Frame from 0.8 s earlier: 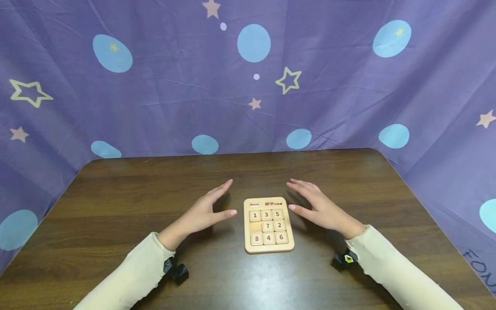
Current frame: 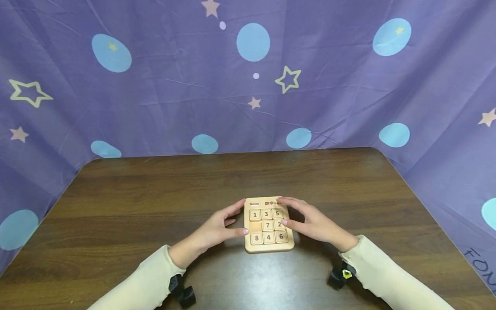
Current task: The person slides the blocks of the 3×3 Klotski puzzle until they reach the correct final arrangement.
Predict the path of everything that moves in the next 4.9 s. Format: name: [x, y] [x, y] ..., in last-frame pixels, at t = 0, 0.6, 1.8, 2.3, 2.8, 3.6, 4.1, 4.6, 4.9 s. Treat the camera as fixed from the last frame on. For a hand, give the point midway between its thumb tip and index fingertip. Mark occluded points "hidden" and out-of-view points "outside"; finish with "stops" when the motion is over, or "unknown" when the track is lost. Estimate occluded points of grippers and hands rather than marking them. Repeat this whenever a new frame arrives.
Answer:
wooden tile number 7: [267, 226] [267, 226] [267, 226] [268, 224] [267, 224] [260, 225] stops
right hand: [274, 212] [268, 221] [269, 223] [269, 224] [269, 225] [262, 225] [257, 225] stops

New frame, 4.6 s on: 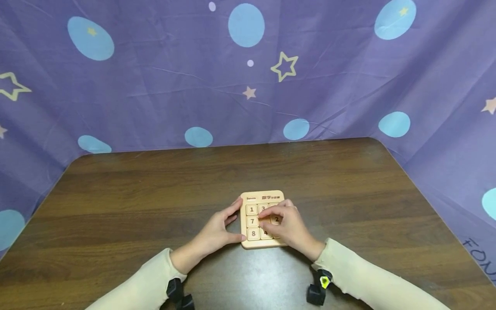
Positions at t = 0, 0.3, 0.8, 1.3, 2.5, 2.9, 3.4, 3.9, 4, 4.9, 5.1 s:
wooden tile number 4: [265, 233] [265, 233] [265, 233] [265, 233] [264, 224] [264, 221] [264, 221] [265, 221] [265, 221] hidden hidden
right hand: [254, 222] [256, 224] [264, 228] [264, 233] [261, 224] [261, 222] [261, 221] [259, 222] [258, 223] [245, 232] [244, 233]

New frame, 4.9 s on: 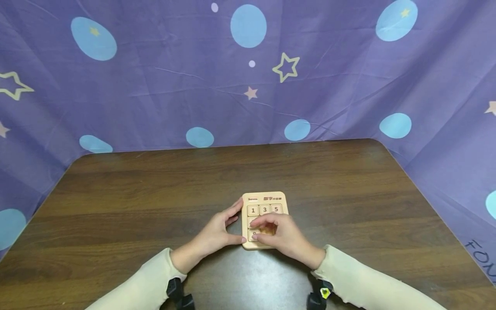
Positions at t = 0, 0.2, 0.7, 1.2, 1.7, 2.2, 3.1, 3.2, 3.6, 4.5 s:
wooden tile number 8: [254, 234] [254, 234] [254, 235] [254, 235] [254, 235] [256, 235] [268, 233] stops
right hand: [246, 232] [245, 234] [244, 235] [244, 234] [243, 235] [245, 236] [257, 236] [258, 235] [257, 232] [255, 223]

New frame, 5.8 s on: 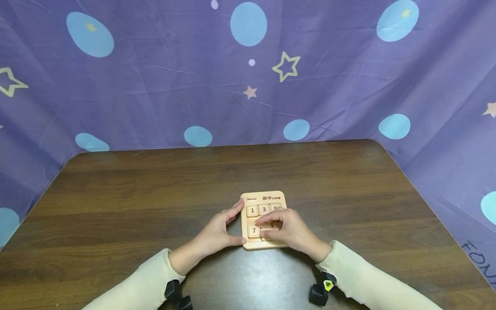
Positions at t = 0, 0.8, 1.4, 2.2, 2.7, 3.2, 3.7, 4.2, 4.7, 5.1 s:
wooden tile number 4: [265, 222] [265, 222] [265, 222] [266, 221] [264, 221] [259, 221] [254, 222] stops
right hand: [253, 230] [257, 229] [265, 221] [266, 220] [264, 220] [261, 221] [257, 222] [255, 222] [260, 218] [265, 215]

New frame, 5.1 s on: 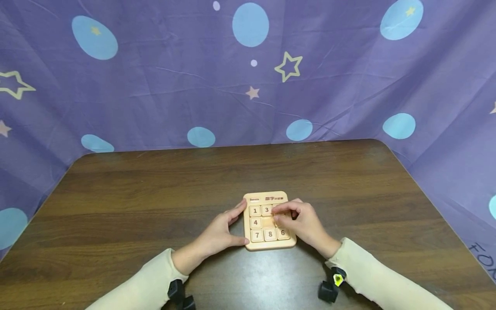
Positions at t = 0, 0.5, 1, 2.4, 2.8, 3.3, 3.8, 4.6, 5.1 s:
wooden tile number 3: [267, 210] [267, 210] [266, 210] [267, 213] [267, 217] [268, 221] stops
right hand: [267, 216] [269, 212] [267, 210] [265, 213] [266, 215] [266, 219] [266, 219] [275, 210] [278, 209]

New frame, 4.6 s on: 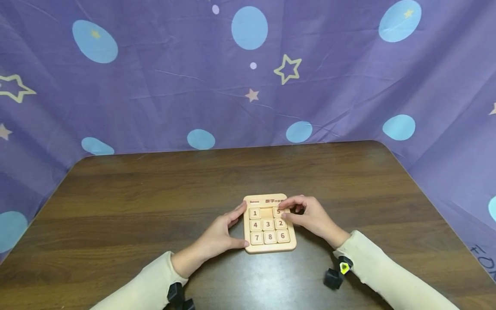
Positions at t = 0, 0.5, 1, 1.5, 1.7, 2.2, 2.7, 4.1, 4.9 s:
wooden tile number 5: [278, 212] [278, 212] [278, 211] [277, 212] [276, 211] [273, 212] [271, 213] [266, 213] [266, 213]

